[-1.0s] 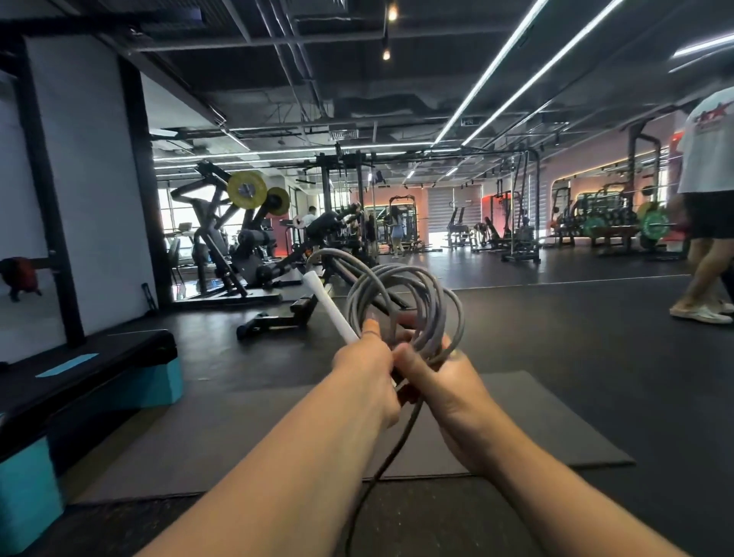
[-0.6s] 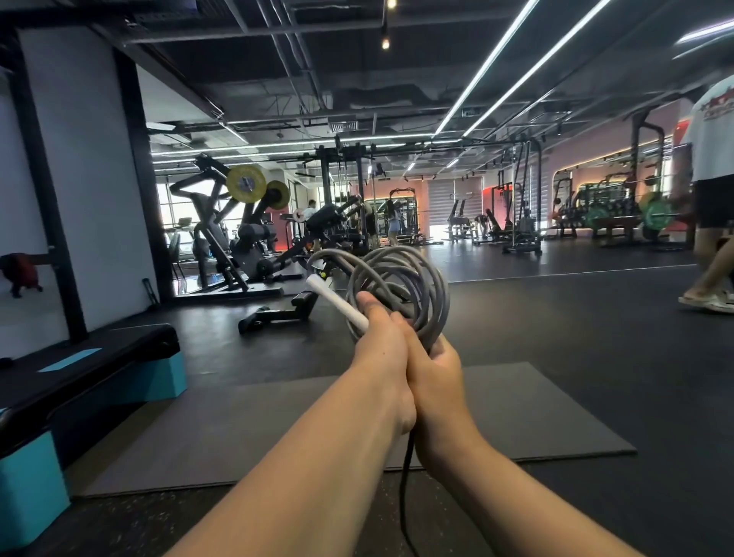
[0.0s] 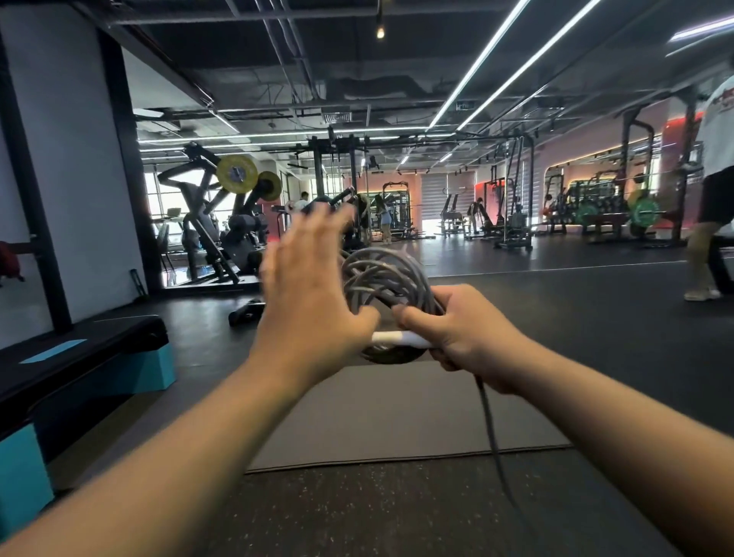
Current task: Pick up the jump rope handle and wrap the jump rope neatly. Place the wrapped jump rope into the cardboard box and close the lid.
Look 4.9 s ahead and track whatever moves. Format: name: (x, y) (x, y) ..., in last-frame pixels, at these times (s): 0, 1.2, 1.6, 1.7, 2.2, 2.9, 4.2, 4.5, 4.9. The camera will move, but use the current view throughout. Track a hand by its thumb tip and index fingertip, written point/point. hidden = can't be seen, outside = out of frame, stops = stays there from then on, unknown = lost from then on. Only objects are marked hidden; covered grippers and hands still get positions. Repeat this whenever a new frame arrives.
gray jump rope with white handle: (384, 301) (392, 354) (386, 334) (383, 302) (356, 216) (338, 258) (262, 407) outside outside
left hand: (386, 312)/(365, 211) (430, 304)/(429, 316) (398, 245)/(389, 286) (374, 220)/(374, 259) (289, 187)/(327, 220) (262, 245)/(295, 248) (249, 368)/(239, 331) outside outside
right hand: (395, 313)/(410, 331) (425, 273)/(430, 312) (445, 284)/(436, 314) (463, 294)/(447, 325) (419, 368)/(393, 346) (382, 267)/(374, 248) (263, 384)/(274, 406) (15, 410)/(37, 433) outside

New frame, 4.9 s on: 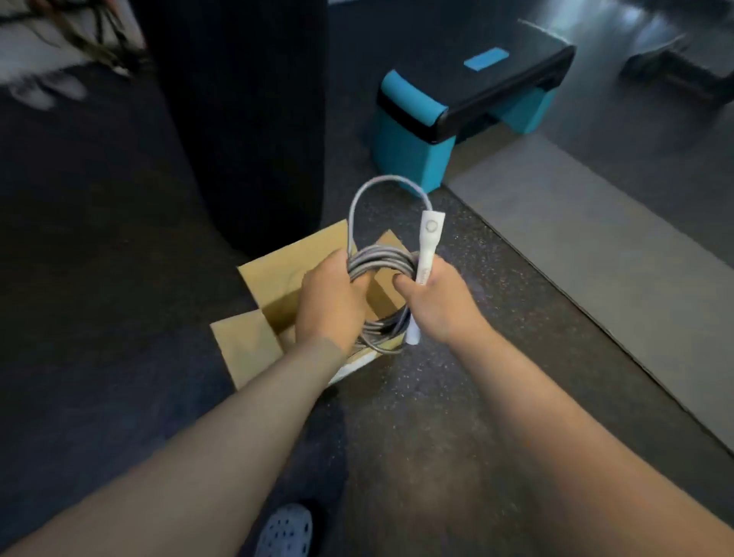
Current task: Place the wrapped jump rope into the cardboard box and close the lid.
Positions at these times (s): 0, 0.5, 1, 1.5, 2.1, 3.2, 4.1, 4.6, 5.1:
gray jump rope with white handle: (384, 294) (303, 261) (326, 314) (330, 329) (313, 276) (313, 276) (313, 276) hidden hidden
brown cardboard box: (315, 308) (315, 308) (315, 308) (315, 308) (315, 308) (338, 321) (326, 298) (332, 301) (335, 314)
left hand: (359, 269)/(364, 270) (304, 267)/(305, 275) (319, 321)/(311, 323) (326, 337)/(305, 335) (284, 281)/(264, 286) (315, 350)/(302, 318) (340, 345)/(340, 311) (326, 317)/(311, 284) (328, 326)/(318, 304)
right hand: (397, 279)/(401, 283) (323, 268)/(329, 272) (333, 316)/(339, 315) (333, 333)/(345, 309) (332, 273)/(344, 269) (364, 326)/(346, 302) (306, 261)/(296, 234) (334, 298)/(333, 289) (346, 316)/(332, 298)

